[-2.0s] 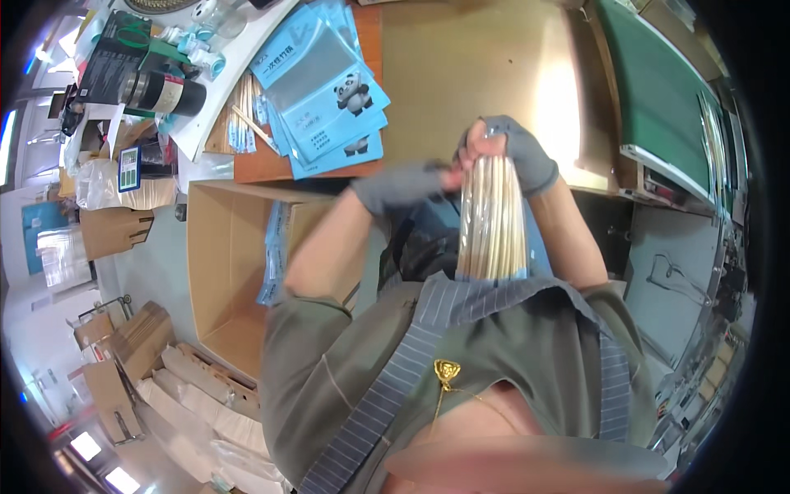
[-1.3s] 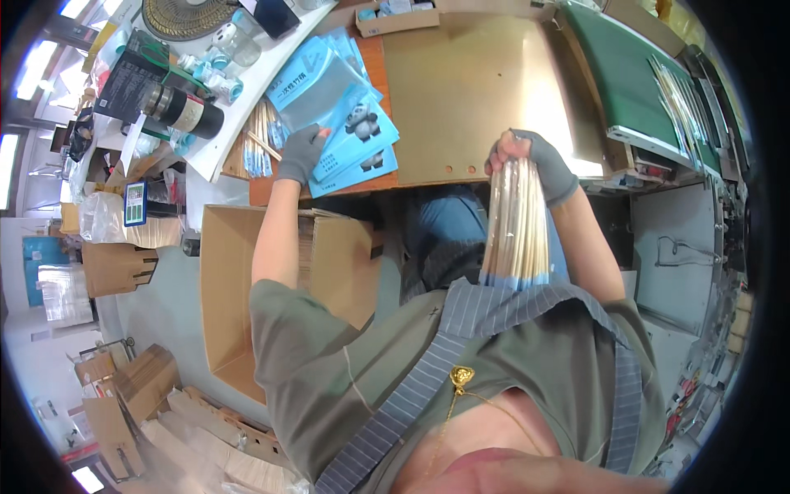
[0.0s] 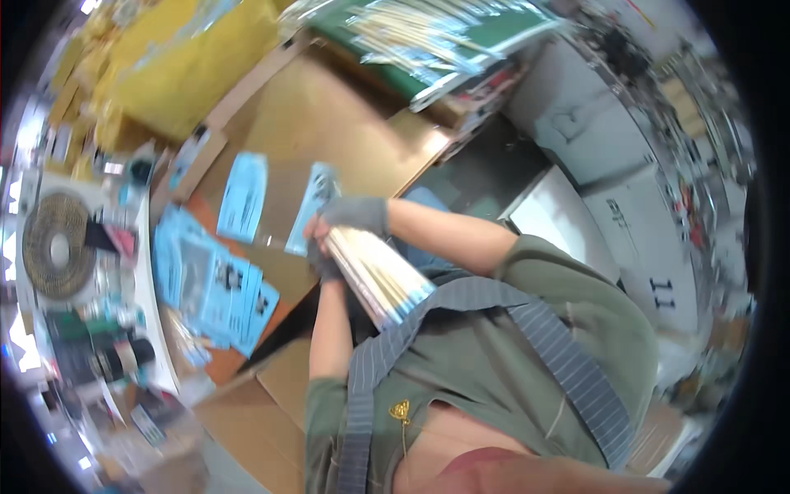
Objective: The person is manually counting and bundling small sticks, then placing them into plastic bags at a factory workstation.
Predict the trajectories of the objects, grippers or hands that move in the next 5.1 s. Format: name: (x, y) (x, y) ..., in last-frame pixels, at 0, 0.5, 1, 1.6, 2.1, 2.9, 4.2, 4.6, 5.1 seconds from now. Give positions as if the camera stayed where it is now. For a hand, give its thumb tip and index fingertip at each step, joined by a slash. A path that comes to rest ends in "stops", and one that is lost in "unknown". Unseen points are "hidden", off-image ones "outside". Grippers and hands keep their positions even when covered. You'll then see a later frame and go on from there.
bundle of wrapped chopsticks: (374, 272) (366, 266) (386, 266) (279, 216) (250, 299) hidden hidden hidden hidden
blue panda plastic bag: (279, 205) (281, 194) (312, 204) (283, 208) (264, 325) (309, 456) hidden hidden hidden
bundle of wrapped chopsticks: hidden hidden hidden hidden hidden hidden (372, 120) (361, 116) (335, 123)
left hand: (323, 216)/(326, 225) (308, 224)/(304, 217) (366, 273)/(364, 265) (204, 219)/(215, 210) (232, 308)/(249, 274) (306, 447)/(309, 441) (297, 258)/(303, 245) (308, 146)/(317, 152) (326, 127)/(312, 127)
right hand: (333, 218)/(321, 222) (324, 233)/(306, 225) (381, 240)/(374, 255) (287, 134)/(276, 135) (264, 395)/(258, 395) (283, 305)/(247, 288) (425, 128)/(424, 122) (420, 159)/(421, 124) (338, 151)/(339, 126)

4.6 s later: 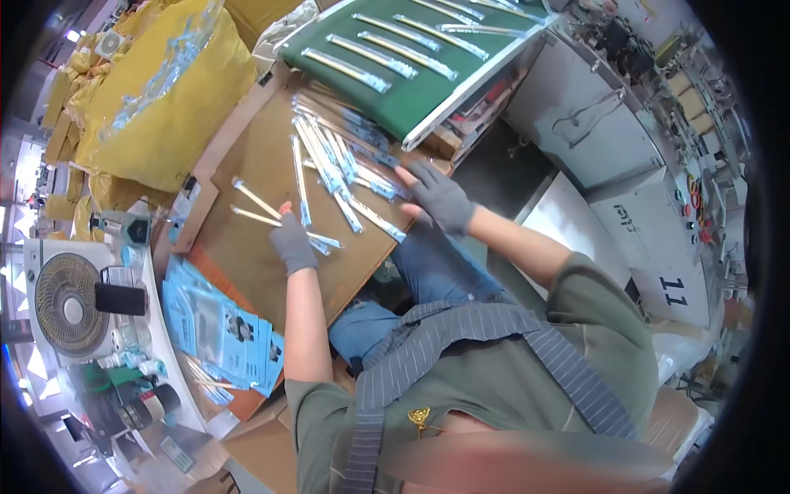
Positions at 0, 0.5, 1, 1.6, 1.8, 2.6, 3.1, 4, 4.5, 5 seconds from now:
bundle of wrapped chopsticks: (336, 167) (313, 173) (305, 177) (309, 179) (311, 177) (306, 183) (309, 178) (324, 177) (305, 200) (251, 225)
single wrapped chopstick pair: hidden (456, 53) (456, 53) (397, 91) (373, 105) hidden hidden hidden hidden hidden
left hand: (289, 203)/(301, 205) (305, 176)/(292, 176) (294, 200)/(277, 197) (300, 206)/(278, 196) (297, 208)/(276, 198) (298, 213)/(275, 204) (299, 216)/(275, 206) (291, 201)/(276, 199) (282, 180)/(302, 176) (296, 257)/(270, 235)
right hand: (406, 204)/(402, 165) (322, 202)/(318, 174) (344, 272)/(325, 233) (436, 113)/(441, 91) (417, 110)/(421, 99) (451, 63)/(478, 36) (424, 46)/(448, 33) (329, 111)/(341, 75) (290, 195)/(311, 182) (283, 257)/(265, 217)

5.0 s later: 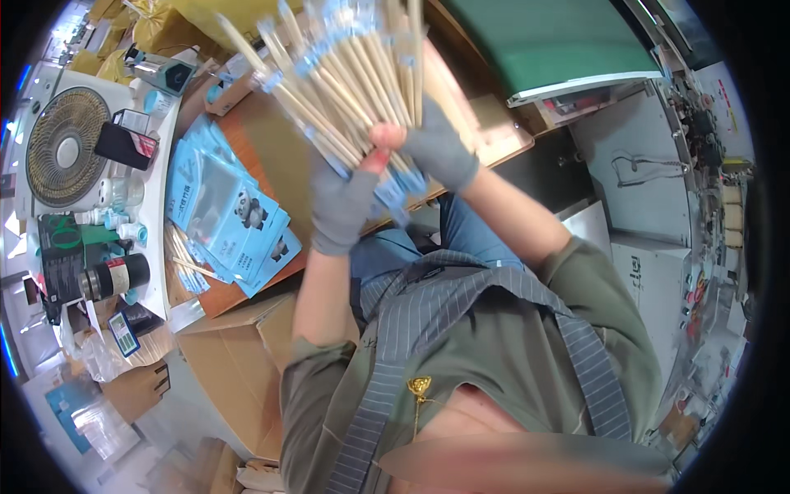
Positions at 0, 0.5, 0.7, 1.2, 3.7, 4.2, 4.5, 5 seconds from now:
bundle of wrapped chopsticks: (352, 93) (364, 109) (371, 124) (415, 250) (402, 255) (434, 248) (375, 211) (233, 356)
blue panda plastic bag: (222, 204) (222, 204) (222, 204) (219, 217) (314, 160) (434, 244) (369, 194) (247, 353)
left hand: (377, 150)/(354, 117) (382, 139)/(367, 102) (392, 160)/(383, 120) (301, 226)/(294, 213) (368, 214)/(363, 189) (381, 223)/(386, 198) (277, 185)/(290, 172) (227, 377)/(219, 337)
right hand: (381, 140)/(364, 94) (383, 146)/(371, 63) (358, 156)/(354, 78) (378, 183)/(376, 195) (366, 179)/(355, 165) (459, 196)/(461, 178) (414, 85)/(387, 95) (301, 407)/(254, 403)

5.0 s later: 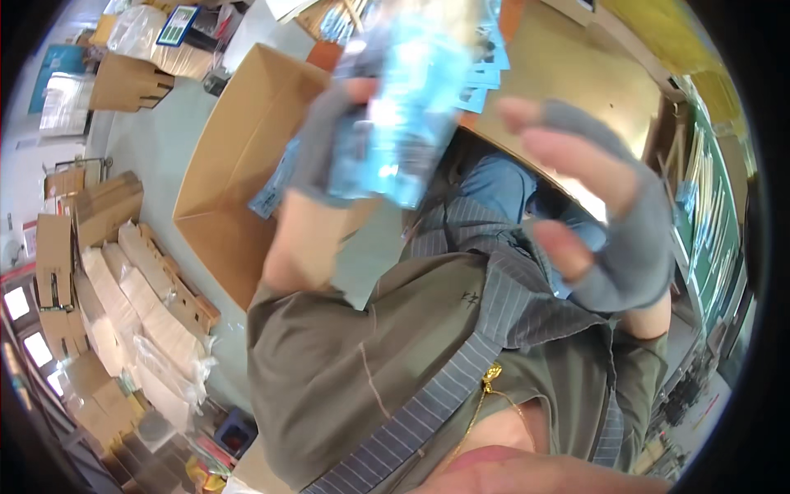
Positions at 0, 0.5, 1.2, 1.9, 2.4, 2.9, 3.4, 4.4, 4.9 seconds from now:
bundle of wrapped chopsticks: (407, 86) (259, 171) hidden hidden hidden hidden hidden hidden hidden
blue panda plastic bag: (401, 105) (255, 182) hidden hidden hidden hidden hidden hidden hidden
bundle of wrapped chopsticks: hidden hidden (663, 176) (658, 158) (640, 134) (615, 124) stops
single wrapped chopstick pair: hidden hidden hidden hidden hidden (721, 287) (721, 287) (694, 218) (705, 201)
left hand: (380, 89)/(406, 60) (225, 217)/(233, 208) (299, 75)/(305, 69) (614, 125)/(610, 95) (586, 105)/(586, 81) (573, 93)/(564, 72) stops
right hand: (565, 206)/(548, 139) (623, 180)/(624, 135) (573, 224)/(580, 205) (626, 192)/(657, 189) (582, 137)/(591, 124) (638, 245)/(639, 241) (676, 247)/(690, 251) (682, 246)/(680, 245) (684, 213)/(681, 213)

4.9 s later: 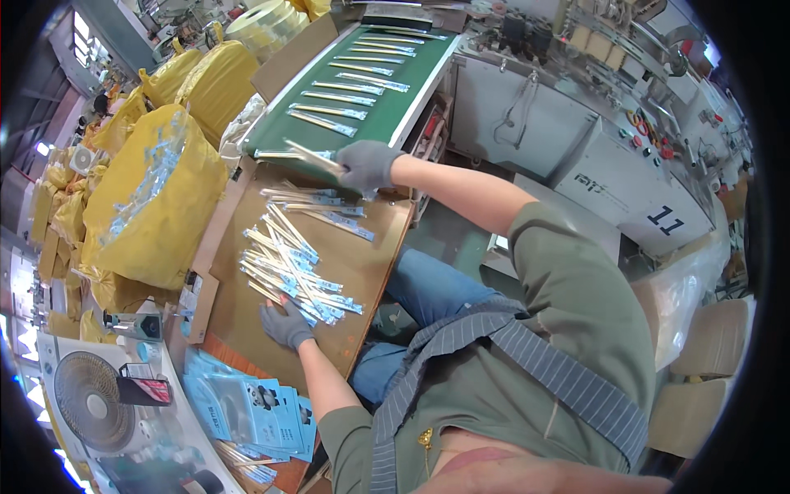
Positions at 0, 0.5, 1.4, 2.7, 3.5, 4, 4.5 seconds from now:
bundle of wrapped chopsticks: (290, 266) (291, 260) (294, 251) (294, 242) (259, 289) (264, 292) (328, 361)
left hand: (283, 295)/(269, 298) (291, 285)/(271, 293) (280, 287)/(264, 291) (275, 262)/(273, 269) (322, 301)/(295, 291) (310, 293)/(282, 278) (343, 333)/(346, 303)
right hand: (345, 174)/(348, 170) (360, 282)/(354, 267) (374, 302)/(357, 272) (281, 204)/(294, 182) (293, 298)/(280, 274) (302, 314)/(260, 263) (303, 338)/(274, 312)

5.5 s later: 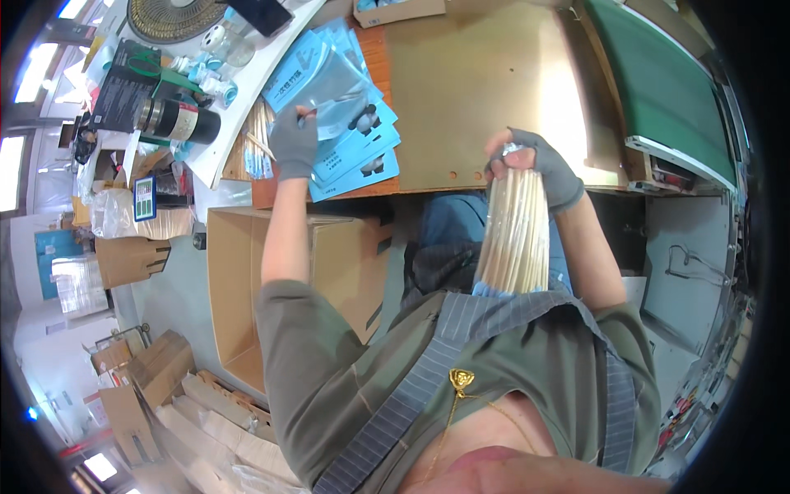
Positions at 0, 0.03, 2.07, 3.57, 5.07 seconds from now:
bundle of wrapped chopsticks: (513, 225) (514, 225) (528, 120) hidden hidden
blue panda plastic bag: (327, 89) (333, 84) (505, 57) hidden hidden
bundle of wrapped chopsticks: hidden hidden (724, 153) (639, 74) (564, 71)
left hand: (318, 120)/(311, 120) (329, 117)/(321, 114) (383, 27)/(422, 80) (271, 189)/(277, 181) (498, 93)/(479, 70)
right hand: (511, 156)/(490, 153) (509, 157)/(482, 148) (597, 34)/(587, 33) (646, 120)/(675, 122) (617, 190)/(634, 177)

